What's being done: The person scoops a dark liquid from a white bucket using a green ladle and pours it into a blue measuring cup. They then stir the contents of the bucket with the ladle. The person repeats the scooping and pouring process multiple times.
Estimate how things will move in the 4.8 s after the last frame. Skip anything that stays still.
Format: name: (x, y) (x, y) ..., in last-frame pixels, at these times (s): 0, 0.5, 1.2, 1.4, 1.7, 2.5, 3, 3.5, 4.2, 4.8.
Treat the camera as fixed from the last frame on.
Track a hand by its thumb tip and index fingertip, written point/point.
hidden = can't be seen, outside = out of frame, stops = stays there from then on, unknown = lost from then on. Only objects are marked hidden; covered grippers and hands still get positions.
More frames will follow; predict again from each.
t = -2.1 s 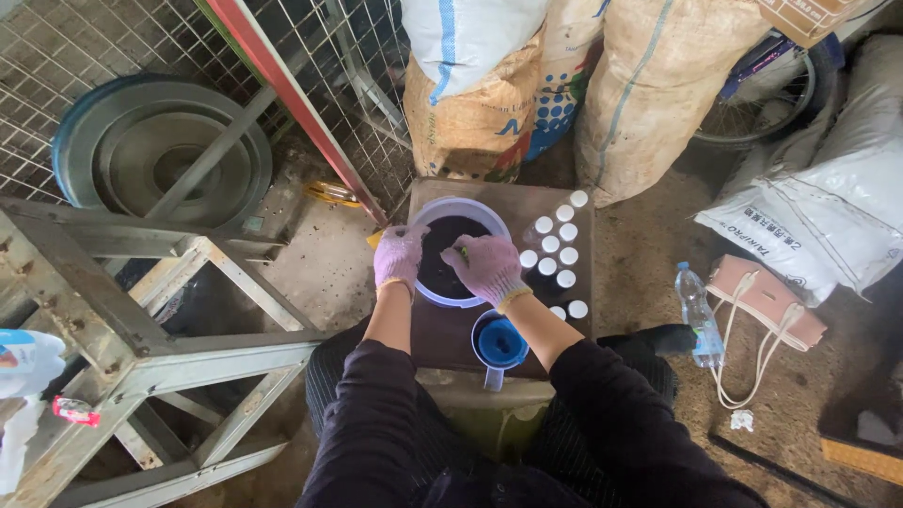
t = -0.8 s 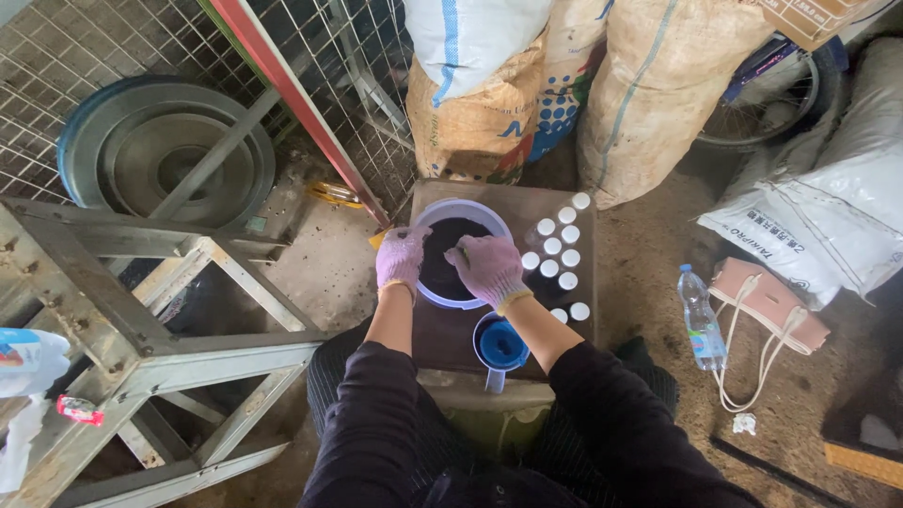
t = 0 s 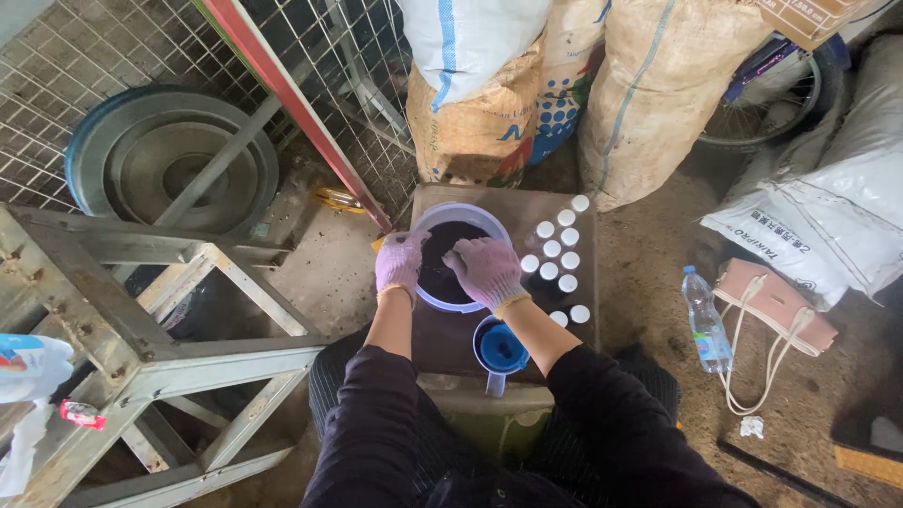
left hand: (428, 232)/(425, 240) (425, 231)/(423, 240) (429, 230)/(424, 237) (425, 231)/(424, 237) (425, 231)/(423, 238) (428, 230)/(424, 239) (418, 232)/(410, 238) stops
right hand: (449, 255)/(458, 256) (450, 259)/(459, 260) (450, 256)/(458, 258) (442, 256)/(451, 255) (448, 258)/(458, 257) (446, 253)/(458, 254) (444, 252)/(458, 256) (447, 250)/(454, 247) (446, 250)/(456, 252) (449, 235)/(453, 237)

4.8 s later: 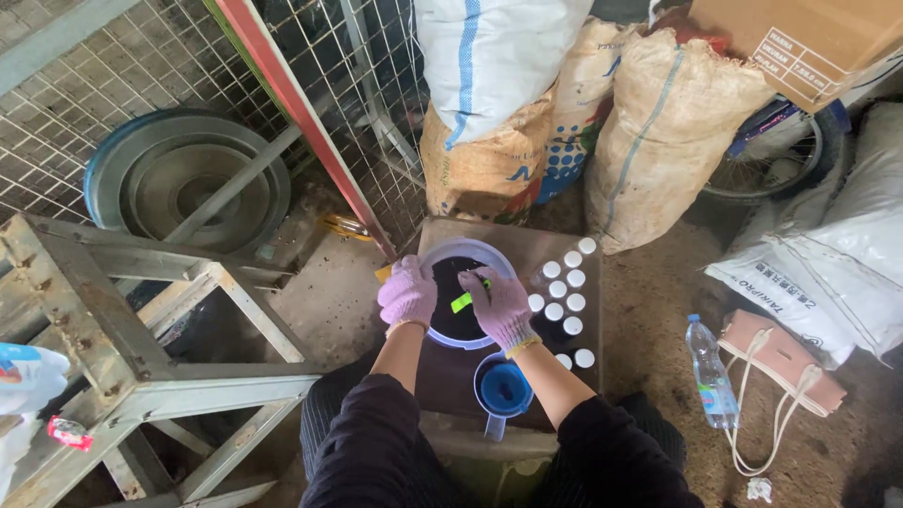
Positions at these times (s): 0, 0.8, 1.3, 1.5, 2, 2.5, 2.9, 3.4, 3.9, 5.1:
right hand: (458, 273)/(462, 275) (456, 281)/(465, 283) (458, 278)/(463, 278) (455, 276)/(460, 277) (453, 283)/(455, 284) (456, 290)/(465, 294) (447, 289)/(450, 284) (446, 295)/(450, 295) (457, 286)/(466, 287) (455, 279)/(469, 283)

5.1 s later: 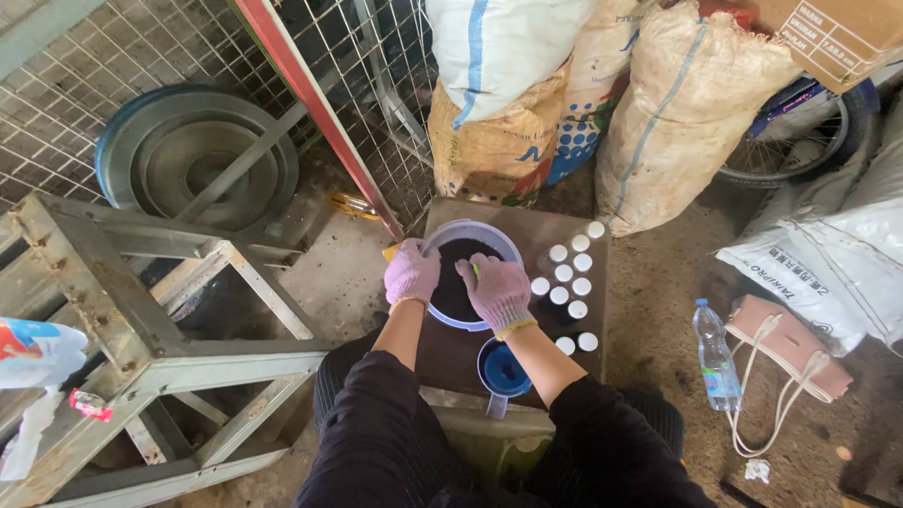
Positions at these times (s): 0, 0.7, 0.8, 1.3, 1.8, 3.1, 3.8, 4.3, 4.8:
green plastic ladle: (474, 271) (473, 275) (475, 275) (476, 272) hidden (480, 268) (475, 280) (476, 293) (492, 292)
left hand: (435, 249)/(428, 252) (443, 247)/(430, 253) (444, 247)/(430, 254) (446, 244)/(431, 254) (515, 205)/(517, 191) (448, 259)/(437, 236) (433, 253)/(422, 240) (427, 265)/(418, 247) (427, 266)/(413, 251)
right hand: (460, 262)/(474, 266) (458, 268)/(469, 268) (457, 267)/(465, 266) (457, 269)/(472, 277) (465, 261)/(466, 261) (464, 261)/(474, 264) (463, 259)/(479, 271) (470, 278)/(468, 278) (517, 282)/(519, 281)

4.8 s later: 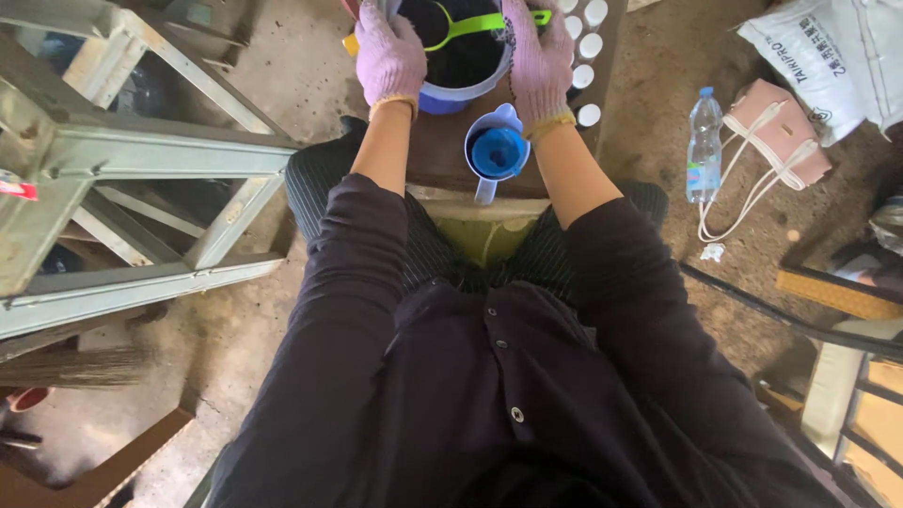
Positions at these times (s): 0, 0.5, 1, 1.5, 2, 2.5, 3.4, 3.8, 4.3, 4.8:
green plastic ladle: (480, 24) (486, 29) (513, 33) (580, 37) (591, 98) (581, 124) (539, 153) (562, 134) (540, 10) outside
left hand: (394, 22)/outside (389, 31)/outside (390, 32)/(371, 2) (391, 28)/(369, 3) (414, 23)/(396, 38) (440, 135)/(427, 130) (456, 144)/(442, 140) (377, 53)/(360, 42) (406, 7)/outside (388, 3)/outside
right hand: outside/(514, 9) (522, 6)/(517, 5) outside (658, 10)/outside (685, 51)/(673, 49) (661, 85)/(642, 87) (547, 151)/(542, 158) (599, 113)/(585, 124) outside outside

